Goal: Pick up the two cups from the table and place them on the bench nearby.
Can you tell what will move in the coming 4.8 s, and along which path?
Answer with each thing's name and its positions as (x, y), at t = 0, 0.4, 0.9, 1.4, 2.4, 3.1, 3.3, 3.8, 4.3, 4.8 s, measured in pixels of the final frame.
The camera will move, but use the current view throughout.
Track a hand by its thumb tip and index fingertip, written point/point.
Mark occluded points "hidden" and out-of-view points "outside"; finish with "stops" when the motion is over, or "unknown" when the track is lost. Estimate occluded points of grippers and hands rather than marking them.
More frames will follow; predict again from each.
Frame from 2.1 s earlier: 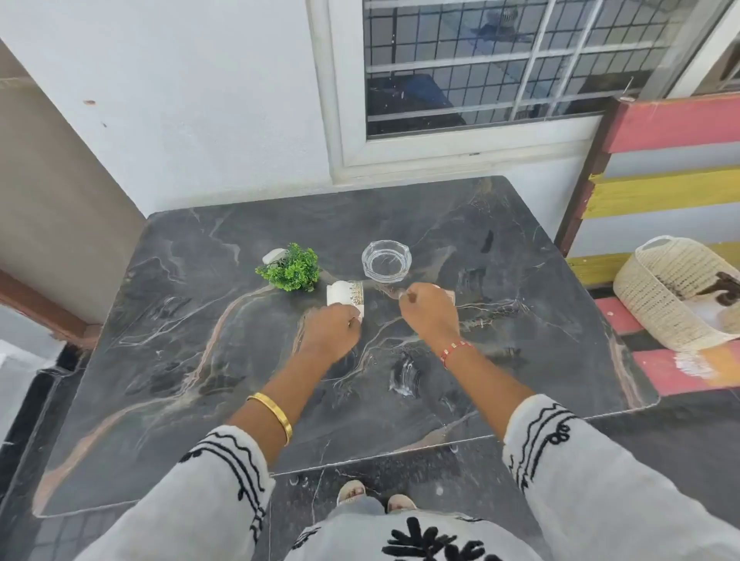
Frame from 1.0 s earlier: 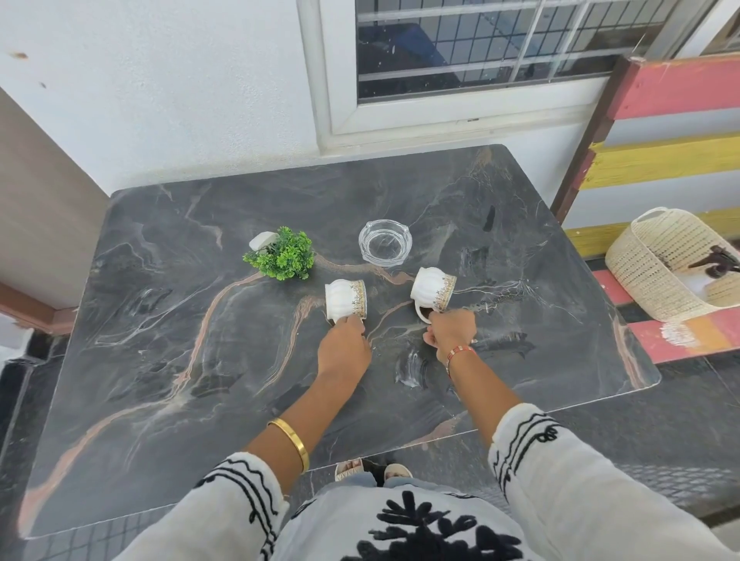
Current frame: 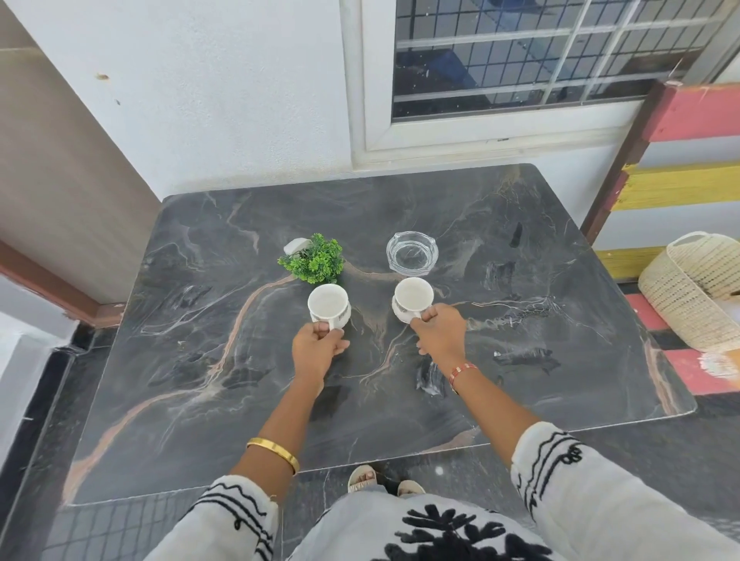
white cup with gold pattern: (330, 305) (330, 309) (342, 313) (521, 320) outside outside outside outside outside outside
white cup with gold pattern: (413, 300) (402, 302) (415, 306) (563, 316) outside outside outside outside outside outside
left hand: (338, 334)/(332, 331) (328, 323)/(333, 335) (349, 325)/(361, 335) (497, 331)/(514, 343) outside outside outside outside outside outside
right hand: (416, 322)/(423, 324) (410, 319)/(417, 335) (423, 322)/(423, 328) (574, 336)/(570, 344) outside outside outside outside outside outside

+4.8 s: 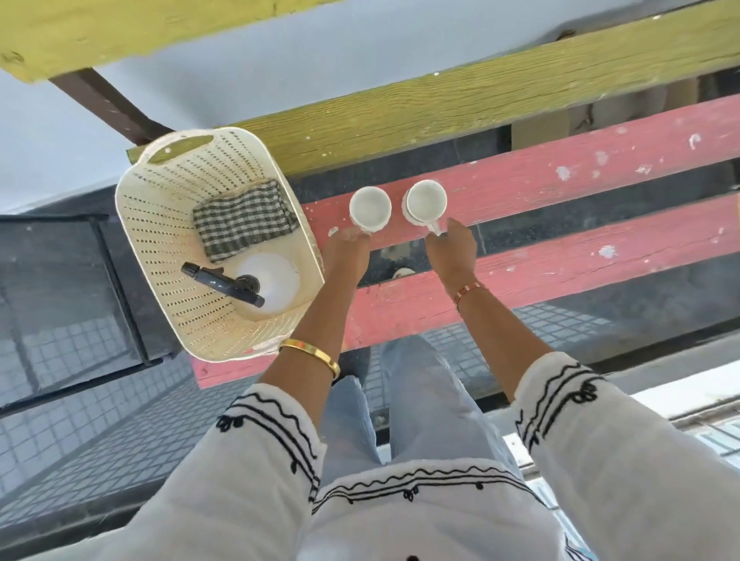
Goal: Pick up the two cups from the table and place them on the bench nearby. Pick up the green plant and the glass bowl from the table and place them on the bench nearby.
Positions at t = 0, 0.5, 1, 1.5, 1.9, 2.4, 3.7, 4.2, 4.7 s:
left hand: (366, 233)/(363, 222) (160, 307)/(183, 273) outside outside outside outside outside outside outside
right hand: (432, 236)/(432, 227) (258, 277)/(258, 280) outside outside outside outside outside outside outside

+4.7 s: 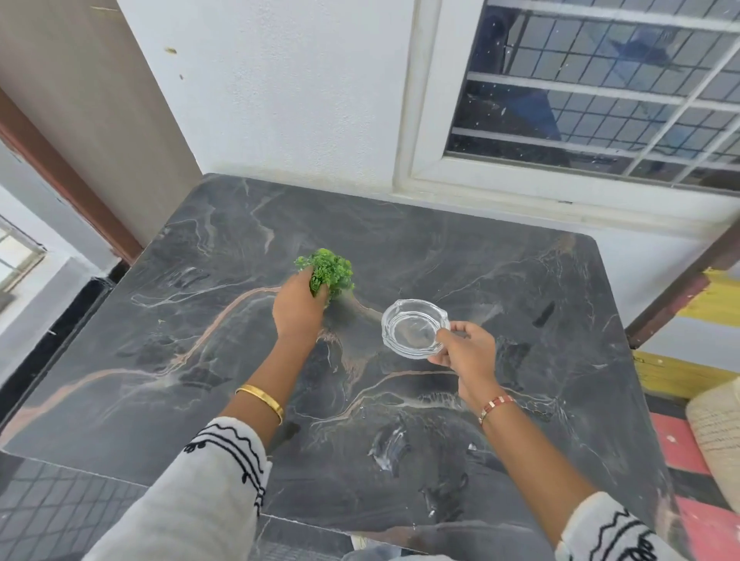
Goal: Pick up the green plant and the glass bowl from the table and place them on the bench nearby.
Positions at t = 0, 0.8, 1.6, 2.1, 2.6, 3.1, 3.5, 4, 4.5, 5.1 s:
small green plant in white pot: (326, 274) (339, 305) (410, 313) (667, 442) outside outside outside outside outside outside
clear glass bowl: (415, 329) (416, 335) (480, 349) outside outside outside outside outside outside outside
left hand: (321, 281)/(310, 266) (369, 342)/(320, 295) (434, 337)/(412, 316) (697, 482)/(663, 445) outside outside outside outside outside outside
right hand: (437, 334)/(442, 328) (439, 342)/(444, 336) (506, 363)/(508, 358) outside outside outside outside outside outside outside

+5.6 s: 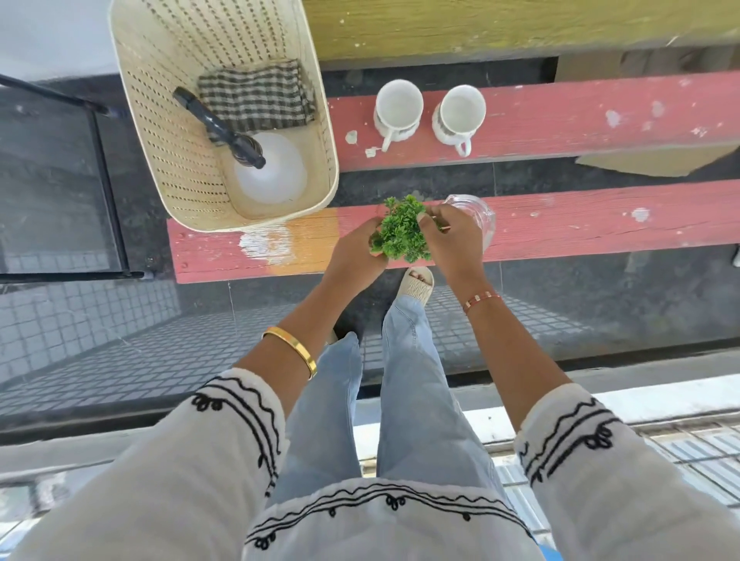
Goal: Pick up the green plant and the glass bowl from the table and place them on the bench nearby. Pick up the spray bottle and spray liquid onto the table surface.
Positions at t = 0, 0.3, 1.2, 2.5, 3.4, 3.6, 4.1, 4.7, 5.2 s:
small green plant in white pot: (402, 229) (402, 233) (377, 238) hidden hidden hidden hidden hidden hidden
white spray bottle with black trigger: (260, 162) (260, 162) (260, 162) outside outside outside outside outside outside
left hand: (387, 254)/(389, 220) (372, 256)/(372, 215) (156, 217)/(157, 177) outside outside outside outside outside outside
right hand: (424, 214)/(420, 213) (428, 211)/(428, 200) (222, 175)/(248, 141) unknown

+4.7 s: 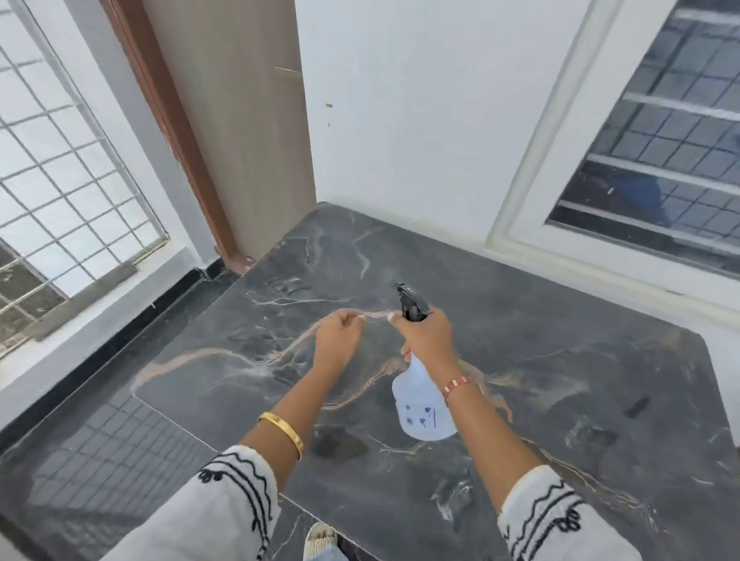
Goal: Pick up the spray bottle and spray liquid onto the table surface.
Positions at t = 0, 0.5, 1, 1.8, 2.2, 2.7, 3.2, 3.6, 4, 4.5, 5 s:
white spray bottle with black trigger: (421, 384) (383, 360) (377, 372) (395, 377) (455, 410) (491, 435) (562, 492) (560, 489) (568, 497) (565, 497) (595, 512)
left hand: (358, 317)/(362, 317) (324, 290)/(328, 289) (337, 295)/(342, 295) (356, 301)/(361, 299) (406, 317)/(411, 316) (442, 335)/(447, 335) (521, 379)/(526, 381) (532, 385)/(534, 388) (535, 389)/(539, 392) (540, 393)/(542, 396) (563, 402)/(566, 405)
right hand: (391, 316)/(406, 328) (365, 292)/(375, 310) (366, 310)/(371, 319) (393, 314)/(399, 323) (457, 336)/(462, 348) (506, 361)/(516, 370) (584, 399)/(575, 414) (555, 411)/(556, 417) (581, 422)/(583, 432) (590, 430)/(593, 436) (633, 444)/(638, 449)

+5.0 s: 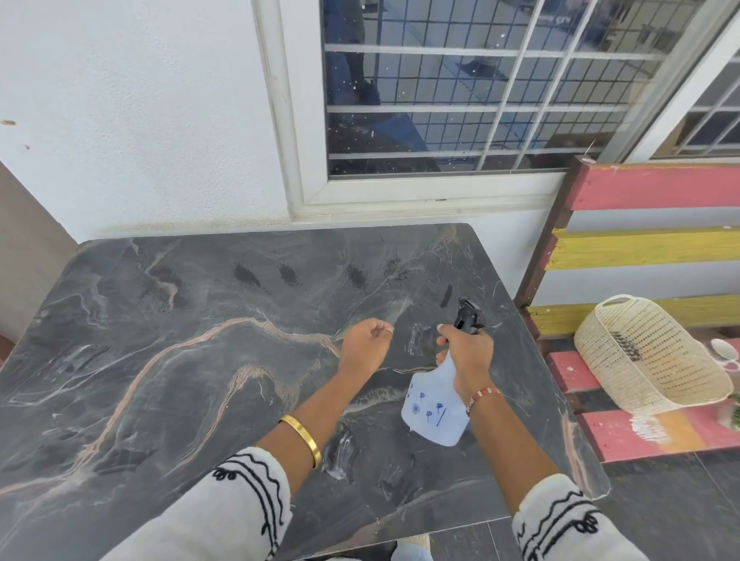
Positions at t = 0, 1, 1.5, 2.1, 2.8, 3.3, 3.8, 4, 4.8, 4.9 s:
white spray bottle with black trigger: (439, 393) (497, 403) (374, 448) (207, 553) (221, 545) (240, 524) (254, 516) (257, 516) (405, 496) (413, 496)
left hand: (386, 327)/(391, 327) (437, 341)/(440, 341) (273, 398)/(279, 394) outside/(36, 538) (40, 539)/(55, 521) (62, 517)/(76, 501) (100, 491)/(114, 478) (111, 485)/(127, 474) (297, 406)/(303, 403) (303, 402)/(310, 398)
right hand: (440, 329)/(445, 331) (474, 341)/(482, 347) (328, 394)/(333, 401) (104, 528)/(129, 522) (139, 510)/(153, 509) (167, 484)/(185, 477) (192, 464)/(208, 457) (208, 460)/(218, 457) (363, 434)/(374, 432) (373, 433)/(381, 433)

